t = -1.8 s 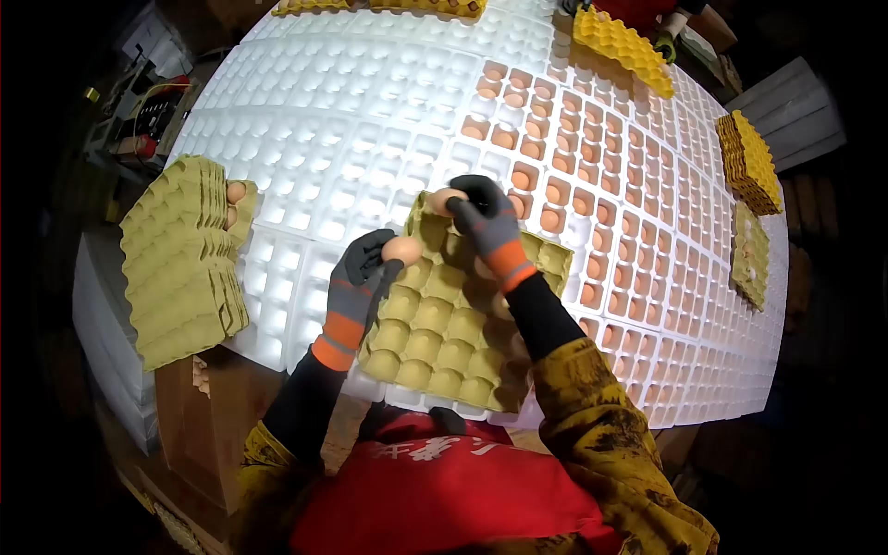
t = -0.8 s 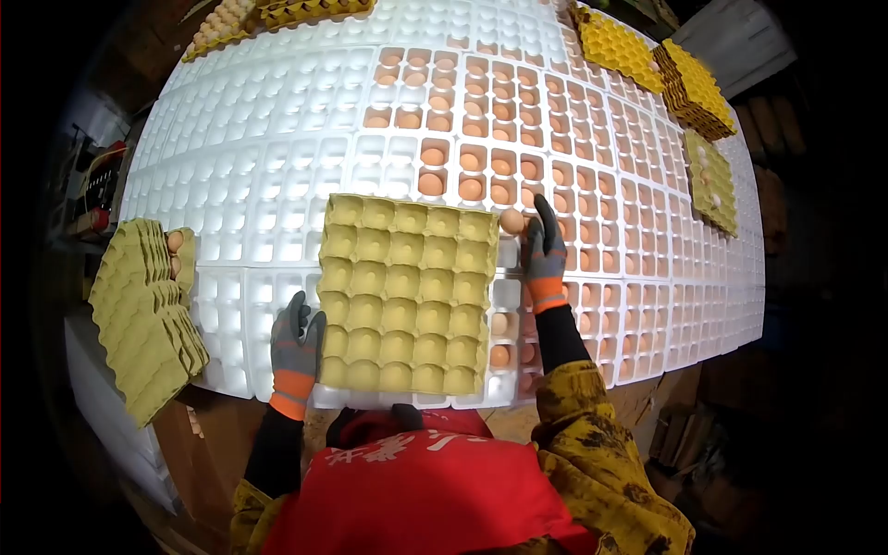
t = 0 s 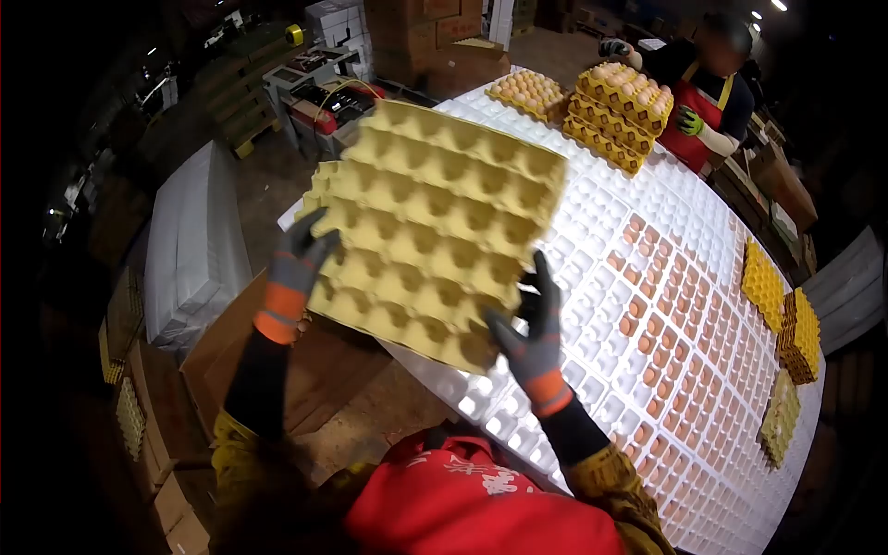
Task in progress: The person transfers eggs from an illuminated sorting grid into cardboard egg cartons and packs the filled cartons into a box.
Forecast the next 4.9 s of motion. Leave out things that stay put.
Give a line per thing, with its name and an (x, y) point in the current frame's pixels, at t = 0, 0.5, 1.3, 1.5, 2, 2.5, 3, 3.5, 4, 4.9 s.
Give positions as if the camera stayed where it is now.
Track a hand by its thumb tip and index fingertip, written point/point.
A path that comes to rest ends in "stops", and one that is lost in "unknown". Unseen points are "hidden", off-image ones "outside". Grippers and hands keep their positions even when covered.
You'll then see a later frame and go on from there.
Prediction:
olive cardboard egg tray: (433, 229) (354, 230) (349, 225) (352, 222) (355, 228) (369, 208) (715, 414) (707, 430) (711, 441) (711, 441)
stack of empty olive egg trays: (322, 187) (322, 187) (371, 223) (369, 221) (365, 230) (393, 216) (708, 414) (698, 431) (702, 440) (702, 440)
olive cardboard egg tray: (439, 226) (439, 226) (439, 226) (439, 226) (439, 226) (439, 226) (439, 226) (439, 226) (379, 252) (436, 272)
brown egg: hidden hidden hidden hidden hidden hidden hidden hidden (388, 204) (458, 232)
left hand: (333, 236)/(327, 210) (279, 235)/(277, 219) (277, 232)/(283, 238) (272, 239)/(276, 226) (291, 225)/(296, 231) (294, 238)/(305, 231) (674, 435)/(669, 392) (500, 337)/(504, 324) (323, 211)/(328, 213) (376, 233)/(381, 235)
right hand: (487, 313)/(539, 256) (369, 253)/(409, 214) (373, 264)/(419, 241) (385, 250)/(431, 231) (387, 201)/(404, 168) (442, 256)/(473, 230) (735, 478)/(729, 468) (736, 441)/(751, 426) (398, 266)/(415, 266) (465, 301)/(489, 300)

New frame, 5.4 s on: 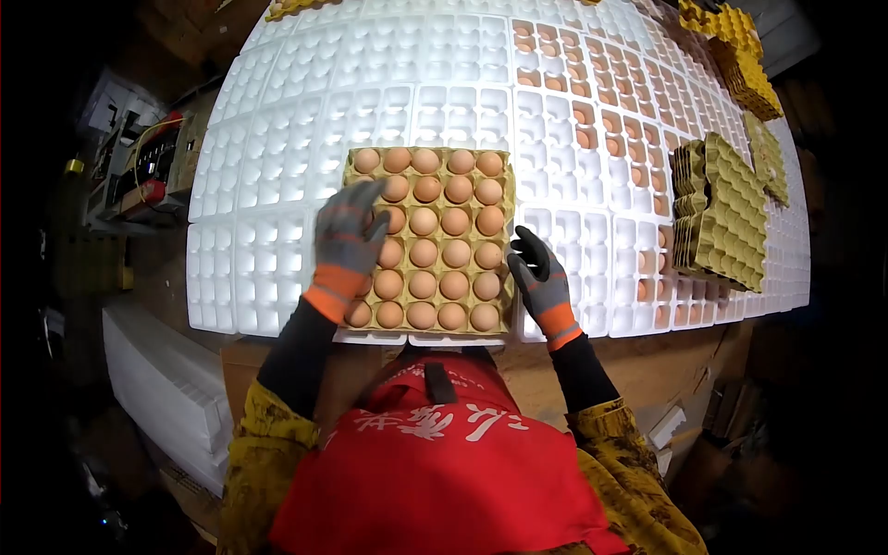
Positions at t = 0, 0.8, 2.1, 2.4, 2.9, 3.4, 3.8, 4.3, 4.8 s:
brown egg: (427, 189) (398, 231) hidden hidden hidden hidden hidden hidden hidden
handful of brown eggs: hidden hidden (464, 282) (561, 336) (535, 317) (629, 310) hidden hidden hidden
handful of brown eggs: hidden hidden (507, 269) (624, 338) (634, 332) hidden hidden hidden hidden
handful of brown eggs: hidden hidden hidden hidden hidden hidden hidden (422, 240) (416, 189)
handful of brown eggs: hidden hidden hidden hidden hidden hidden hidden (528, 211) (551, 175)
left hand: (385, 216)/(385, 182) (410, 236)/(414, 209) (466, 298)/(460, 265) (563, 358)/(565, 326) (545, 335)/(546, 312) (633, 317)/(641, 293) (527, 317)/(548, 282) (422, 243)/(421, 226) (424, 187)/(433, 176)
right hand: (511, 258)/(520, 229) (511, 340)/(513, 307) (502, 283)/(513, 250) (616, 351)/(628, 324) (622, 336)/(628, 310) (648, 312)/(654, 292) (625, 291)/(631, 267) (541, 220)/(534, 194) (546, 179)/(551, 147)

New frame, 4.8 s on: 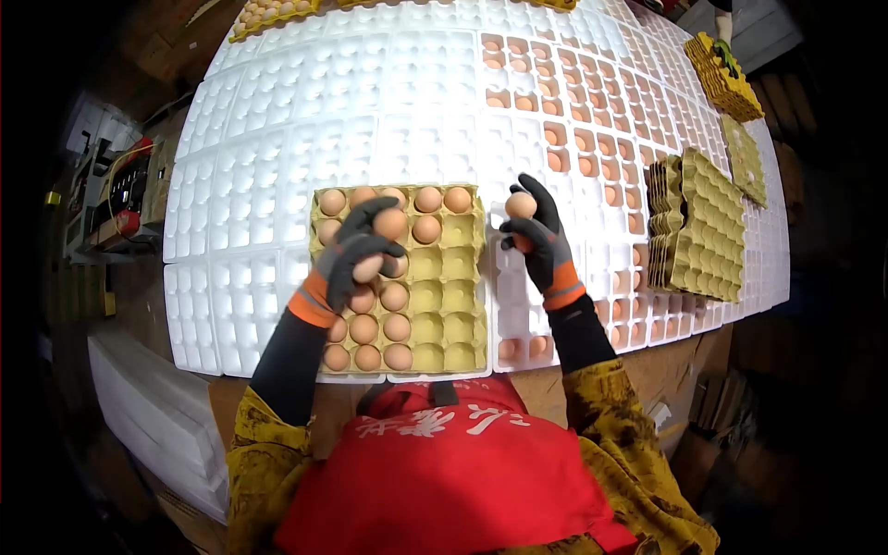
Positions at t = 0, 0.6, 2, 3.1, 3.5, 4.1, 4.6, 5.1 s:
handful of brown eggs: (382, 243) (478, 283) hidden hidden hidden hidden hidden hidden
handful of brown eggs: (520, 215) (592, 314) hidden hidden hidden hidden hidden hidden
handful of brown eggs: hidden hidden hidden (307, 250) (370, 269) (540, 248) (512, 278) hidden
handful of brown eggs: hidden hidden (435, 204) (358, 201) (597, 257) (585, 256) hidden hidden
left hand: (389, 242)/(398, 226) (481, 308)/(488, 275) (392, 293)/(405, 260) (307, 246)/(316, 220) (385, 315)/(392, 288) (545, 266)/(536, 240) (520, 278)/(513, 250) (489, 345)/(492, 322)
right hand: (515, 221)/(521, 183) (586, 322)/(597, 300) (442, 227)/(438, 191) (358, 211)/(366, 189) (612, 253)/(590, 242) (584, 260)/(589, 240) (626, 260)/(626, 241) (554, 310)/(549, 296)

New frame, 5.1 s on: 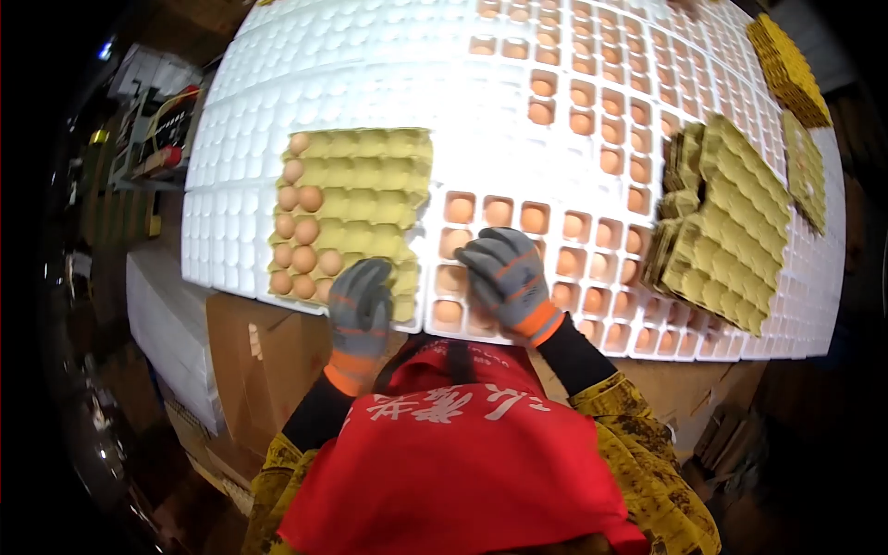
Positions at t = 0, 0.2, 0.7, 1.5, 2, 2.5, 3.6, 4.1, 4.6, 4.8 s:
handful of brown eggs: hidden hidden (270, 279) (280, 221) (383, 171) (534, 148) hidden hidden hidden hidden
handful of brown eggs: hidden hidden (309, 284) (301, 172) (553, 177) (617, 158) hidden hidden hidden hidden
handful of brown eggs: hidden hidden hidden hidden hidden hidden (275, 280) (235, 283) (246, 261) (233, 232)
handful of brown eggs: hidden hidden hidden hidden hidden hidden (264, 170) (264, 151) (289, 139) (342, 130)
left hand: (382, 294)/(385, 269) (287, 309)/(287, 283) (266, 286)/(265, 267) (287, 256)/(285, 218) (392, 197)/(386, 158) (537, 156)/(545, 126) (263, 272)/(244, 255) (243, 284)/(238, 278) (246, 267)/(254, 248) (244, 241)/(243, 208)
right hand: (475, 274)/(466, 256) (444, 263)/(438, 239) (314, 296)/(313, 268) (296, 204)/(290, 198) (550, 192)/(568, 166) (612, 173)/(616, 155) (335, 210)/(313, 181) (262, 158)/(258, 150) (286, 142)/(290, 124) (284, 145)/(281, 120)

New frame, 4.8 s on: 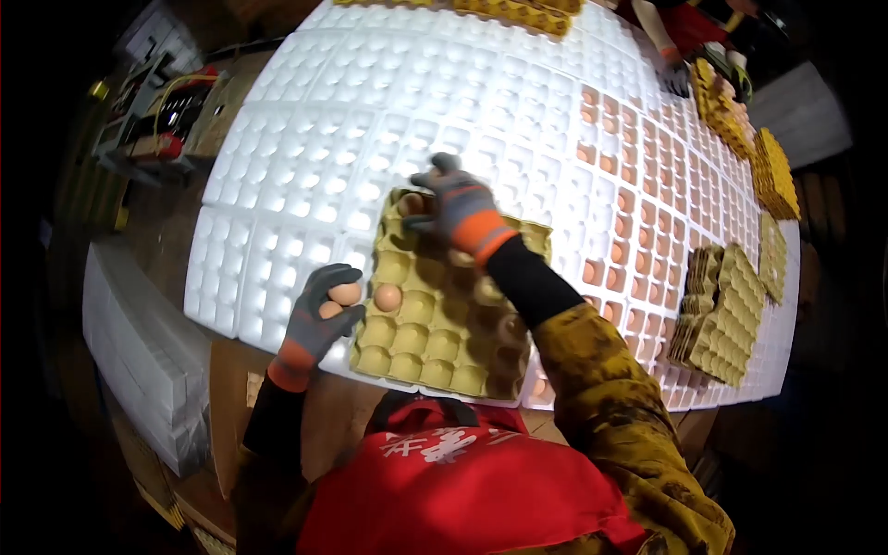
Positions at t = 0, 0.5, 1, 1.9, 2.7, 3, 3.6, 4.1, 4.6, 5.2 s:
olive cardboard egg tray: (451, 294) (451, 294) (451, 294) (455, 300) (748, 308) (733, 313) (738, 309) (718, 298) (738, 317) (738, 317)
cardboard tray of brown eggs: hidden hidden hidden hidden hidden hidden hidden hidden (256, 445) (276, 394)
handful of brown eggs: (340, 298) (424, 272) hidden hidden hidden hidden hidden hidden hidden hidden
handful of brown eggs: (515, 224) (612, 245) (609, 221) hidden hidden hidden hidden hidden hidden hidden
left hand: (359, 313)/(352, 269) (425, 301)/(423, 258) (584, 261)/(587, 241) (353, 294)/(334, 280) (478, 381)/(477, 355) (527, 428)/(534, 404) (525, 448)/(523, 426) (465, 466)/(455, 449) (297, 514)/(288, 504) (237, 389)/(238, 383)
right hand: (420, 207)/(419, 176) (602, 250)/(616, 235) (609, 217)/(606, 203) (550, 353)/(551, 318) (762, 360)/(773, 349) (755, 355)/(764, 341) (771, 336)/(787, 324) (729, 290)/(741, 276) (521, 352)/(507, 310) (291, 420)/(293, 417)

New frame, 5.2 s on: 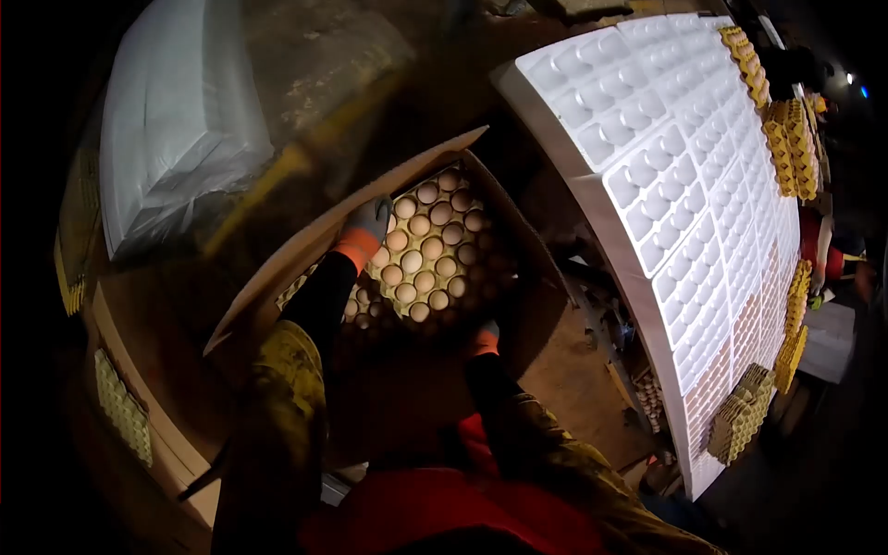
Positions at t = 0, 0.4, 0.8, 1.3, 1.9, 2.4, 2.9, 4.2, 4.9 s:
cardboard tray of brown eggs: (437, 247) (426, 259) (421, 276) (423, 337) (703, 149) (681, 120) (763, 254) (740, 309) (740, 309)
cardboard tray of brown eggs: hidden hidden hidden hidden (681, 157) (666, 114) stops
left hand: (387, 202)/(383, 196) (385, 188)/(381, 179) (361, 193)/(360, 181) (327, 209)/(329, 184) (697, 38)/(683, 17) (639, 17)/(629, 5) (778, 216)/(775, 197) (761, 340)/(756, 340) (733, 344)/(739, 334)
right hand: (461, 296)/(450, 290) (467, 255)/(457, 250) (478, 309)/(463, 297) (563, 381)/(529, 351) (768, 216)/(751, 196) (757, 194)/(737, 181) (783, 313)/(770, 299) (751, 373)/(752, 360) (746, 343)/(754, 332)

